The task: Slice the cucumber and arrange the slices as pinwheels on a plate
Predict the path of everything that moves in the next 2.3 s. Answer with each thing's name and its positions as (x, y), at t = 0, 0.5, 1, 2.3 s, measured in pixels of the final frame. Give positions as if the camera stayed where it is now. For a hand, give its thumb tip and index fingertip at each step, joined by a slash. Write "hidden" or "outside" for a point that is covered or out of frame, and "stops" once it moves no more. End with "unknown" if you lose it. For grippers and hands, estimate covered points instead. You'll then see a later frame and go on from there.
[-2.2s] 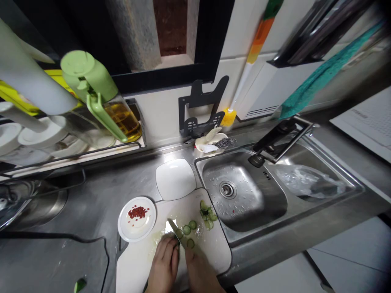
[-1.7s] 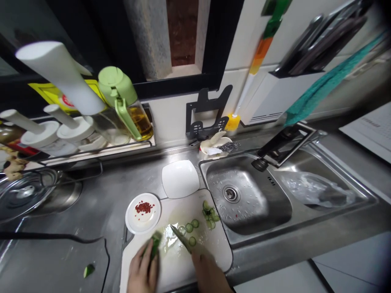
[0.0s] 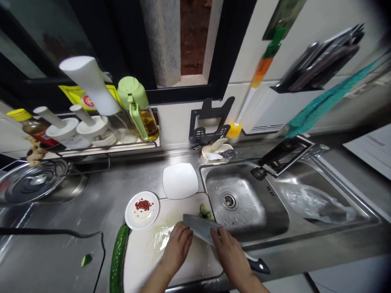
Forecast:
kitchen knife with black handle: (208, 233) (206, 245) (207, 250) (185, 251)
left hand: (189, 237)/(194, 233) (177, 232)/(180, 223) (181, 233)/(187, 227) (162, 241)/(162, 237)
right hand: (224, 241)/(212, 230) (222, 263)/(212, 253) (224, 272)/(212, 259) (202, 270)/(189, 260)

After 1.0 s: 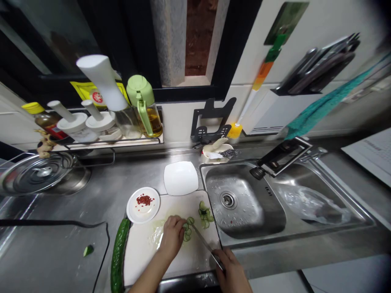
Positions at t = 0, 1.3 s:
kitchen knife with black handle: (205, 244) (184, 245)
left hand: (180, 227)/(187, 222) (162, 234)/(162, 231)
right hand: (222, 265)/(210, 253) (200, 263)/(188, 254)

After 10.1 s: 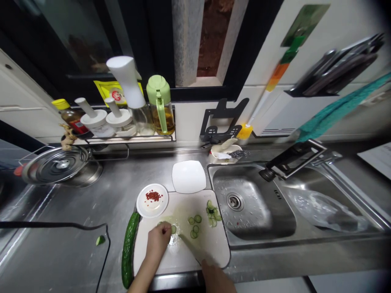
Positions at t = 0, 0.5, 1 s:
round cucumber slice: (173, 230) (161, 226) (160, 226)
left hand: (168, 228)/(171, 231) (155, 226)/(157, 227) (183, 222)/(186, 221)

